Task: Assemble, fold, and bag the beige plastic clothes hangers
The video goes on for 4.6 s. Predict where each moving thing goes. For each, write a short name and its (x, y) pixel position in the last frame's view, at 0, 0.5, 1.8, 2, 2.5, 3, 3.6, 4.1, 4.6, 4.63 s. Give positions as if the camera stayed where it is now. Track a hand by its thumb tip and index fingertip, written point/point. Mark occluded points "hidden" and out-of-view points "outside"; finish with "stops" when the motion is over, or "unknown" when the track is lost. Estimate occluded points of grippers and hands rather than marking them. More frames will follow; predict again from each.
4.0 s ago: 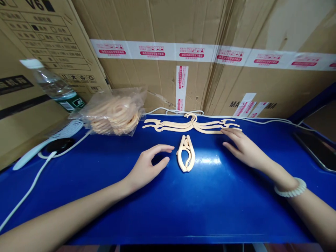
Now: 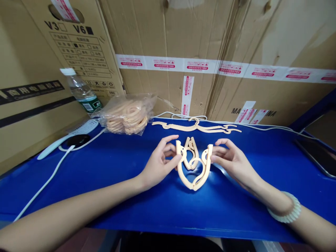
beige folding hanger: (194, 170) (195, 164) (214, 151) (212, 151) (205, 151) stops
beige folding hanger: (197, 127) (197, 127) (197, 127) (197, 127) (197, 127) (197, 127) (198, 128) (200, 130) (218, 112) (219, 110)
left hand: (182, 154)/(178, 137) (185, 164)/(186, 158) (182, 173)/(192, 152) (186, 185)/(196, 165) (186, 191)/(196, 165) (176, 152)/(179, 146) (176, 154)/(180, 149) (176, 154)/(179, 149) (172, 145)/(171, 137) (171, 144)/(169, 135)
right hand: (211, 156)/(214, 146) (206, 169)/(194, 164) (215, 158)/(208, 149) (213, 170)/(207, 148) (207, 172)/(202, 148) (218, 147)/(216, 132) (221, 144)/(218, 134) (224, 140)/(222, 141) (241, 136)/(243, 133) (242, 136)/(243, 133)

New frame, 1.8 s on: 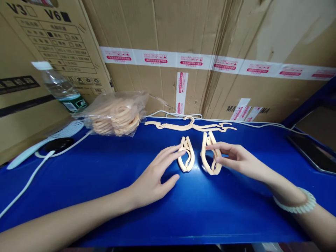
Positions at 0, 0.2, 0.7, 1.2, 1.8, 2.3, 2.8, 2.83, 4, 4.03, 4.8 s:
beige folding hanger: (211, 153) (209, 152) (201, 152) stops
beige folding hanger: (192, 125) (192, 125) (192, 125) (192, 125) (193, 126) (195, 129) (214, 109) (215, 108) (187, 131) (187, 131) (193, 169)
left hand: (177, 176)/(187, 153) (182, 189)/(192, 166) (182, 195)/(192, 167) (171, 154)/(174, 146) (171, 156)/(175, 150) (170, 155)/(174, 150) (166, 146)/(165, 138) (165, 145)/(163, 135) (166, 148)/(169, 140) (166, 148)/(169, 140) (175, 157)/(169, 137)
right hand: (212, 159)/(204, 149) (210, 171)/(203, 148) (204, 173)/(198, 148) (214, 146)/(212, 131) (217, 142)/(214, 132) (220, 139)/(218, 140) (238, 135)/(239, 131) (239, 135)/(239, 131) (230, 144)/(221, 136) (228, 144)/(221, 135) (214, 152)/(217, 148)

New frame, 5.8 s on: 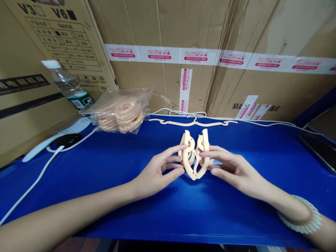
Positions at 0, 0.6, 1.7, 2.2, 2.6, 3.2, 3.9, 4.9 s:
beige folding hanger: (184, 147) (184, 147) (177, 145) (179, 145) (179, 145) (176, 148) stops
beige folding hanger: (202, 150) (202, 150) (194, 149) stops
beige folding hanger: (195, 157) (223, 148) (210, 148) stops
beige folding hanger: (195, 122) (195, 122) (195, 122) (195, 122) (195, 122) (195, 122) (198, 124) (208, 112)
left hand: (185, 171)/(190, 148) (180, 172)/(190, 157) (182, 184)/(191, 159) (173, 156)/(174, 149) (170, 146)/(164, 153) (169, 148)/(164, 148) (166, 147)/(165, 146) (164, 140)/(158, 127)
right hand: (209, 172)/(198, 156) (228, 158)/(217, 146) (214, 167)/(209, 144) (220, 160)/(213, 145) (226, 153)/(220, 144) (227, 135)/(222, 130) (220, 130)/(218, 131) (237, 130)/(234, 126)

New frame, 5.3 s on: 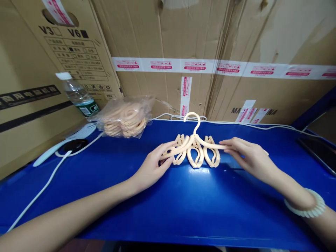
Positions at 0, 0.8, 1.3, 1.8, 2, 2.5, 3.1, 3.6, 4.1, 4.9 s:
beige folding hanger: (194, 136) (191, 136) (190, 135) (195, 161) (195, 175) (188, 168) (193, 163) (217, 155) (231, 159) (234, 159)
left hand: (173, 157)/(177, 142) (169, 153)/(176, 144) (171, 152)/(174, 143) (172, 149)/(166, 136) (180, 157)/(175, 145) (181, 160)/(175, 154) (185, 174)/(189, 154) (184, 181)/(194, 156) (182, 179)/(194, 164) (186, 185)/(194, 165)
right hand: (226, 149)/(220, 144) (235, 145)/(224, 138) (224, 147)/(224, 131) (224, 147)/(221, 140) (219, 152)/(220, 138) (206, 177)/(194, 166) (206, 175)/(195, 161) (223, 160)/(211, 150) (232, 163)/(222, 143) (228, 170)/(228, 142)

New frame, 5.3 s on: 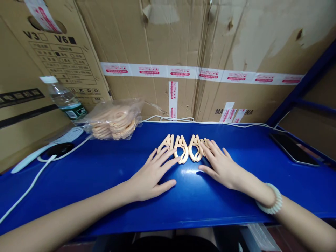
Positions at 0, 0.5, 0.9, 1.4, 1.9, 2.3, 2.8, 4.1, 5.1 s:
beige folding hanger: (166, 146) (163, 139) (163, 134) (163, 128) stops
beige folding hanger: (181, 149) (177, 139) (175, 134) (174, 128) stops
beige folding hanger: (195, 148) (190, 138) (187, 127) stops
beige folding hanger: (208, 148) (204, 140) (198, 127) (196, 127) (196, 127) (196, 127) (196, 127) (211, 138) (191, 175)
clear plastic bag: (115, 110) (115, 110) (115, 110) (118, 109) (129, 111) (190, 144) (190, 159) (189, 160) (184, 156)
left hand: (174, 181)/(181, 159) (178, 169)/(180, 145) unknown
right hand: (198, 166)/(199, 143) (184, 158)/(188, 139) (180, 138)/(185, 127) (191, 144)/(190, 135) (195, 139)/(192, 136) (213, 125)/(209, 124) (188, 170)/(179, 145) (221, 141)/(212, 137) (187, 204)/(188, 198)

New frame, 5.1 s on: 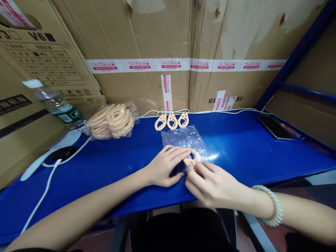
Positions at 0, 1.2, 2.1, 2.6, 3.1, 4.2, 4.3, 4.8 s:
beige folding hanger: (183, 120) (183, 120) (183, 120) (183, 120) (194, 119) (189, 136) stops
beige folding hanger: (192, 159) (190, 146) (190, 137) stops
left hand: (182, 173)/(193, 153) (182, 173)/(191, 151) (184, 170)/(192, 153) (180, 162)/(184, 163) (180, 161)/(188, 156) (178, 159)/(190, 149) (177, 159)/(190, 150) (175, 156)/(186, 154)
right hand: (191, 180)/(191, 177) (183, 165)/(184, 164) (194, 146)/(193, 141) (192, 120)/(179, 113) (204, 119)/(199, 119) (192, 147)/(192, 149) (191, 139)/(189, 138) (179, 118)/(169, 117)

